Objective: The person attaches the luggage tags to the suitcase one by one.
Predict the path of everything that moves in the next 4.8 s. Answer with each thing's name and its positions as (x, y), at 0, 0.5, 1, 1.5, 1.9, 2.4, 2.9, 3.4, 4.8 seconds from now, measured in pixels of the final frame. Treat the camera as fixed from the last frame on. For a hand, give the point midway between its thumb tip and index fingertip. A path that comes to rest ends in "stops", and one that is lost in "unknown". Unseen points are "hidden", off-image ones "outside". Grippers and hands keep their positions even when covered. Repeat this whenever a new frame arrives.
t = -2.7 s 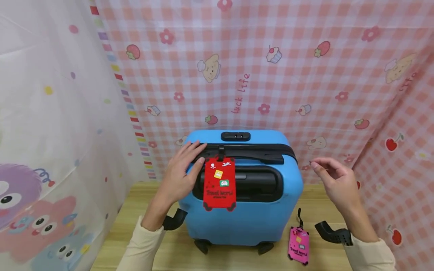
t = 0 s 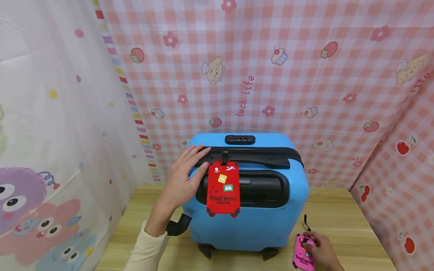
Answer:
pink luggage tag: (304, 253) (305, 254) (305, 254) (306, 253) (308, 254) (307, 254) (305, 249) (311, 235) (327, 206)
right hand: (299, 235) (298, 236) (297, 234) (299, 236) (301, 235) (302, 233) (304, 228) (311, 216) (328, 183)

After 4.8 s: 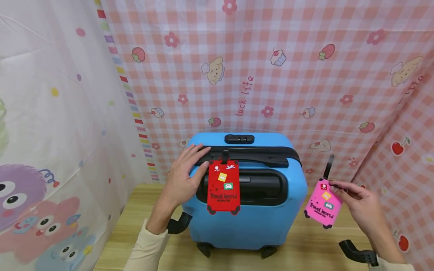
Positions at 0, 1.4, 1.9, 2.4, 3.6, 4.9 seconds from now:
pink luggage tag: (324, 203) (316, 206) (304, 219) (294, 228) (268, 208) (263, 196)
right hand: (325, 182) (311, 180) (294, 187) (281, 194) (261, 177) (257, 167)

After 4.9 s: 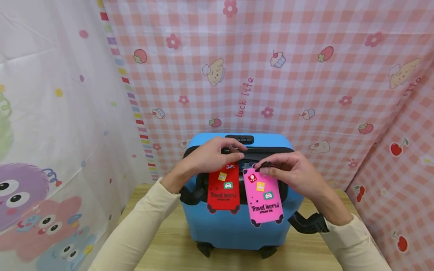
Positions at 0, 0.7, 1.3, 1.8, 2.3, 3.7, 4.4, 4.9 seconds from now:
pink luggage tag: (262, 196) (262, 197) (262, 197) (260, 194) (260, 190) stops
left hand: (244, 153) (244, 149) (246, 153) (246, 149) (245, 141) (246, 145) (243, 146) (246, 150)
right hand: (257, 167) (256, 169) (256, 169) (255, 169) (252, 167) (249, 157) (252, 149) (251, 149)

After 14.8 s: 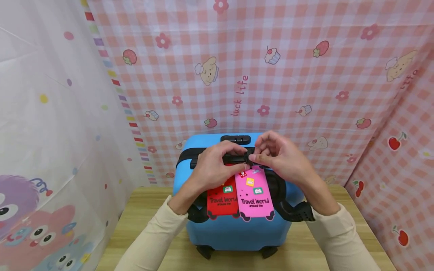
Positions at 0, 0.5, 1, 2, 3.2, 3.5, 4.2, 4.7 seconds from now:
right hand: (251, 152) (248, 155) stops

